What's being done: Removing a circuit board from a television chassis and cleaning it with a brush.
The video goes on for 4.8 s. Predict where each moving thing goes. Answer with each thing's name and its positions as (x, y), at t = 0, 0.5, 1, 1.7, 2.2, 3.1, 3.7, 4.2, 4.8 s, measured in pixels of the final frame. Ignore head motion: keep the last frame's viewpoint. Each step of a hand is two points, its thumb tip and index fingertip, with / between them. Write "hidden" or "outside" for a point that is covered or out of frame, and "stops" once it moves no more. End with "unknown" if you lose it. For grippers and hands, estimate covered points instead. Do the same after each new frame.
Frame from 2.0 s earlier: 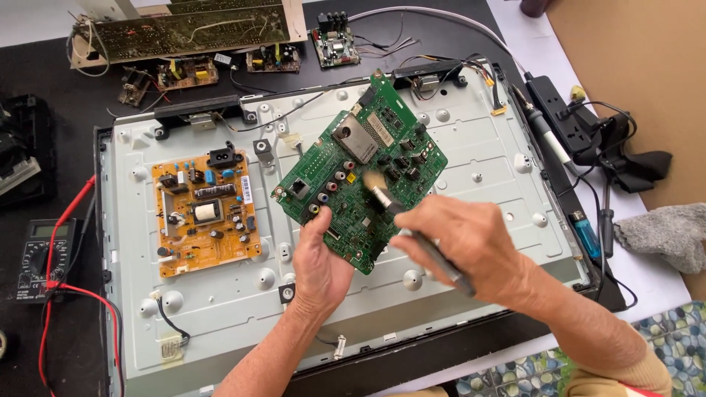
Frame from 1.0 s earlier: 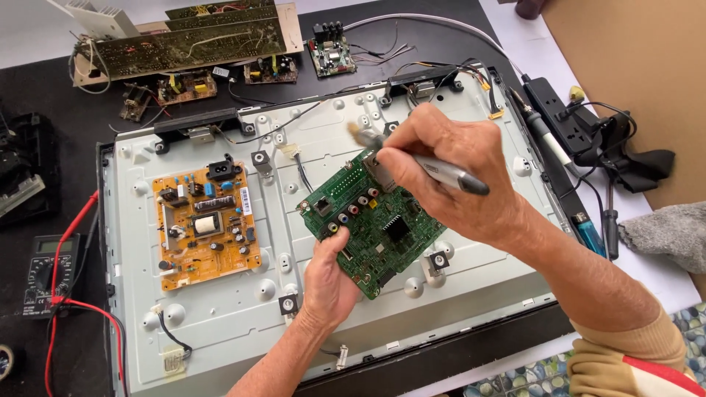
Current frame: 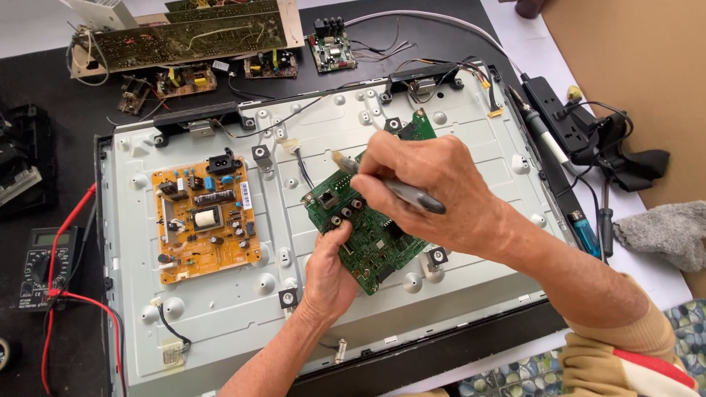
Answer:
green circuit board: (375, 221) (382, 209) (376, 214) (379, 204) (371, 208) (374, 194) (375, 191) (366, 190) (371, 193)
paintbrush with dark handle: (388, 184) (416, 188) (399, 188) (425, 174) (411, 198) (397, 250) (419, 280) (430, 281) (418, 247)
left hand: (349, 225)/(346, 223) (352, 224)/(350, 222) (349, 219)/(352, 215) (341, 219)/(351, 213) (341, 220)/(360, 208) (325, 219)/(344, 199) (294, 217)/(309, 207) (287, 211)/(314, 199) (296, 206)/(325, 189)
right hand: (358, 178)/(381, 183) (389, 166)/(404, 183) (366, 176)/(385, 192) (405, 168)/(420, 184) (388, 175)/(390, 192) (378, 248)/(380, 251) (400, 278)/(403, 276) (413, 276)/(416, 279) (393, 255)/(393, 251)

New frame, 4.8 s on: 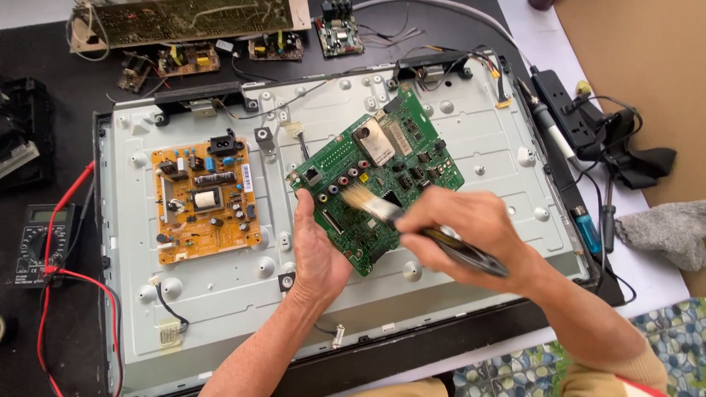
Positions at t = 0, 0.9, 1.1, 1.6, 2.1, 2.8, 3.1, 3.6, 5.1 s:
green circuit board: (375, 178) (363, 160) (366, 160) (357, 154) (342, 148) (352, 150) (349, 145) (353, 161) (376, 196)
paintbrush with dark handle: (424, 232) (436, 279) (389, 242) (388, 261) (451, 233) (435, 250) (453, 229) (471, 193) (370, 110)
left hand: (299, 189)/(328, 173) (296, 181)/(319, 169) (298, 183)/(332, 169) (284, 177)/(323, 161) (270, 186)/(298, 165) (280, 178)/(301, 159) (275, 177)/(298, 159) (278, 182)/(289, 177) (347, 208)/(324, 192)
right hand: (397, 238)/(399, 235) (408, 277)/(409, 272) (365, 249)/(370, 242) (384, 259)/(382, 268) (426, 234)/(422, 233) (418, 256)/(421, 261) (429, 234)/(431, 230) (447, 187)/(440, 179) (331, 132)/(348, 132)

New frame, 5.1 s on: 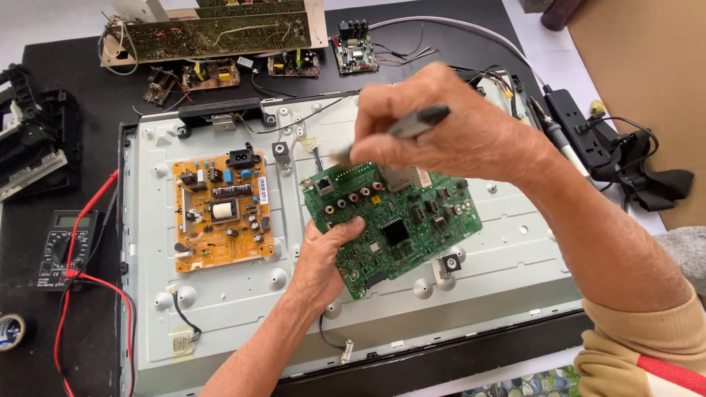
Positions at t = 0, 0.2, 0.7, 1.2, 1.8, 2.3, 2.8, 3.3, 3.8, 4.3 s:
green circuit board: (390, 213) (393, 216) (398, 246) (394, 221) (357, 197) (198, 165) (164, 219) (186, 220) (182, 228) (191, 233)
paintbrush with dark handle: (392, 133) (395, 146) (350, 211) (366, 111) (523, 32) (467, 173) (366, 173) (411, 249) (420, 290) (410, 293)
left hand: (363, 224)/(339, 206) (368, 227)/(347, 211) (381, 231)/(368, 215) (376, 232)/(333, 218) (326, 217)/(306, 202) (188, 224)/(159, 213) (151, 280)/(122, 271) (171, 286)/(127, 282) (168, 291)/(127, 285) (181, 291)/(156, 278)
right hand: (354, 154)/(369, 153) (364, 160)/(377, 163) (319, 206)/(343, 197) (320, 142)/(343, 145) (526, 9)/(524, 32) (438, 193)/(433, 170) (357, 190)/(357, 173) (401, 270)/(404, 256) (406, 292)/(406, 281) (410, 319)/(398, 300)

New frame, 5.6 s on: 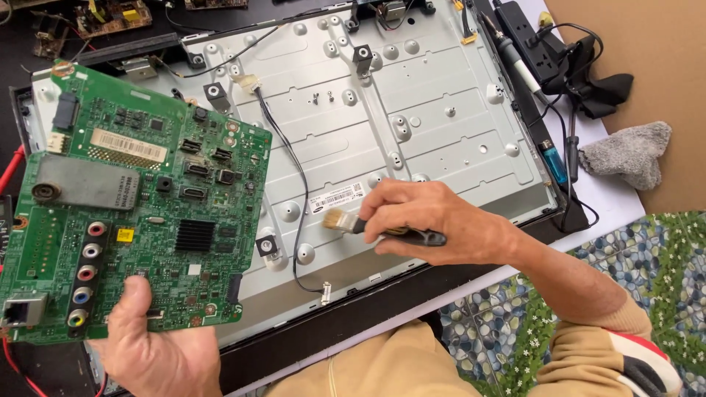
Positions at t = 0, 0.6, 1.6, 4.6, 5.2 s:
green circuit board: (138, 210) (178, 187) (188, 186) (198, 180) (397, 121)
paintbrush with dark handle: (384, 229) (362, 230) (425, 252) (583, 153) (605, 128)
left hand: (138, 281)/(69, 266) (170, 260)/(107, 232) (177, 256)/(109, 227) (197, 222)/(190, 180) (377, 119)/(356, 115)
right hand: (371, 256)/(366, 247) (346, 255)/(349, 241) (416, 271)/(432, 271) (584, 173)/(581, 157) (505, 97)/(483, 93)

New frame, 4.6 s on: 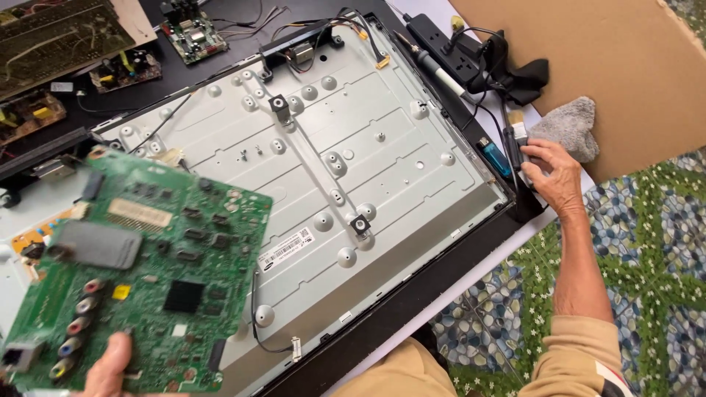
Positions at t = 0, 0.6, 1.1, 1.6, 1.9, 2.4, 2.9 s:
green circuit board: (138, 273) (327, 169) (352, 108) (336, 53) (273, 20) (232, 51) (265, 70)
paintbrush with dark handle: (523, 149) (525, 134) stops
wire harness with yellow-taped connector: (374, 50) (374, 50) (374, 50) (374, 50) (374, 50) (380, 51) (363, 31)
left hand: (141, 320)/(132, 273) (305, 173)/(288, 170) (328, 123)/(307, 112) (292, 53)/(273, 35) (205, 37)/(184, 18) (185, 76)/(151, 59) (215, 89)/(191, 68)
right hand: (530, 166)/(525, 151) (425, 125)/(408, 121) (428, 98)/(429, 70) (426, 32)/(422, 9) (415, 18)/(408, 18) (387, 58)/(385, 54) (392, 13)/(391, 11)

